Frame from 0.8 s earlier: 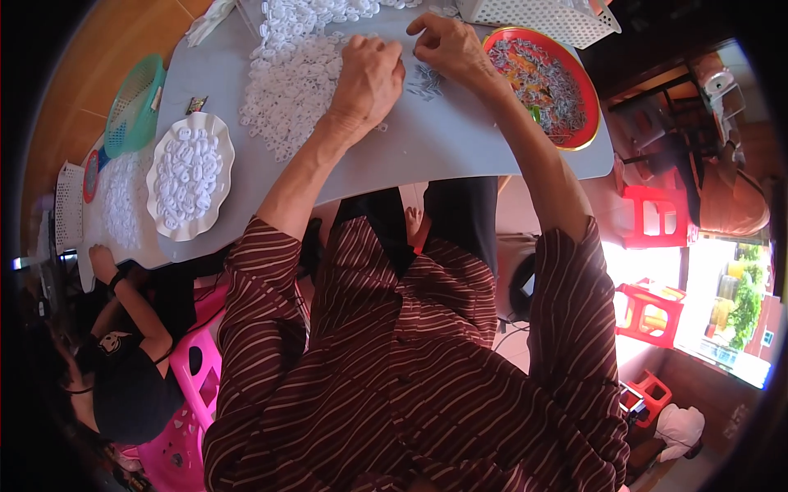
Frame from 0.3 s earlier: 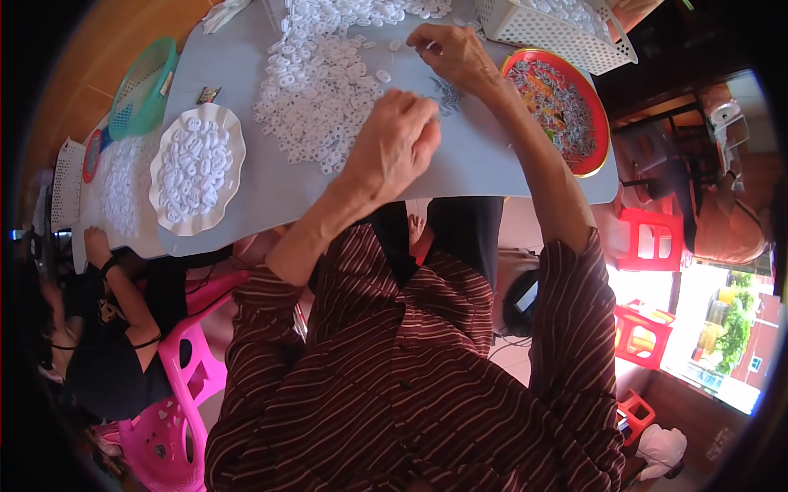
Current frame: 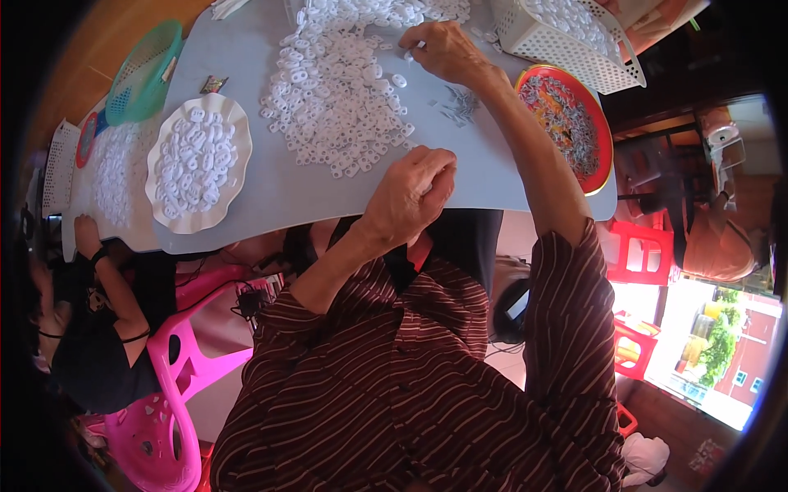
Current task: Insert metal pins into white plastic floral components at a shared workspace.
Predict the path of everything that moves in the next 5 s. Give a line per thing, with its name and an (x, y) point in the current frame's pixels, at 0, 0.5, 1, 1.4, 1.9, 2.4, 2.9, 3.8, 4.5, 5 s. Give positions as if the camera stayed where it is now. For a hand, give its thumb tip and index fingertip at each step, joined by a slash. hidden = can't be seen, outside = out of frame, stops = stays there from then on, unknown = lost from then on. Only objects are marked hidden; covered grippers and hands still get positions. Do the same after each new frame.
white plastic floral piece: (408, 55) (420, 76) (437, 107) (447, 117) (477, 156) (478, 159) (476, 155) (477, 160) stops
small metal pin: hidden hidden hidden hidden hidden hidden (490, 145) (484, 161) stops
left hand: (447, 176)/(450, 167) (446, 178)/(447, 170) (439, 111)/(438, 114) (450, 122)/(448, 125) (478, 158)/(478, 161) (479, 162)/(475, 164) (476, 156)/(474, 164) (476, 159)/(475, 166) stops
right hand: (416, 48)/(403, 40) (393, 48)/(392, 43) (446, 116)/(440, 111) (464, 124)/(455, 123) (554, 115)/(551, 108) (548, 111)/(545, 102) (499, 150)/(492, 140) (491, 164)/(494, 153) (493, 164)/(487, 165) (493, 165)/(498, 143)

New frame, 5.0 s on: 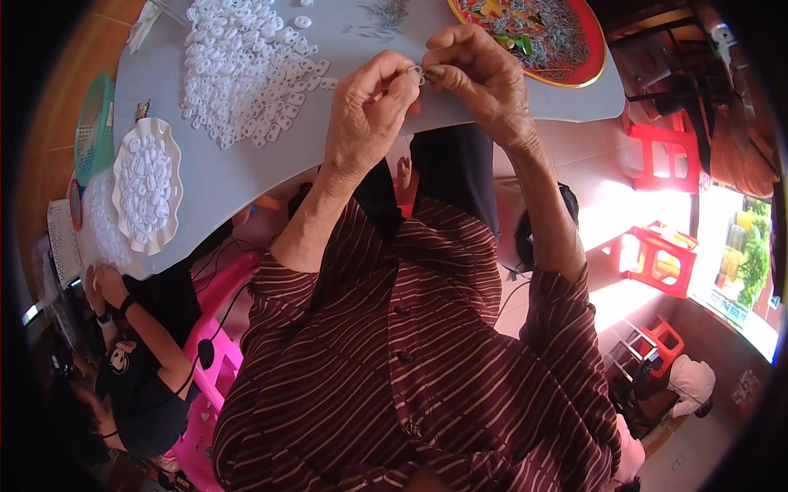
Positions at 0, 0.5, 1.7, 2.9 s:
white plastic floral piece: (419, 75) (423, 74) (421, 65) (383, 2)
left hand: (416, 75)/(416, 81) (421, 77)/(419, 84) (417, 69)/(421, 73) outside
right hand: (435, 72)/(434, 45) (430, 64)/(432, 52) (426, 60)/(431, 66) (428, 65)/(425, 50)

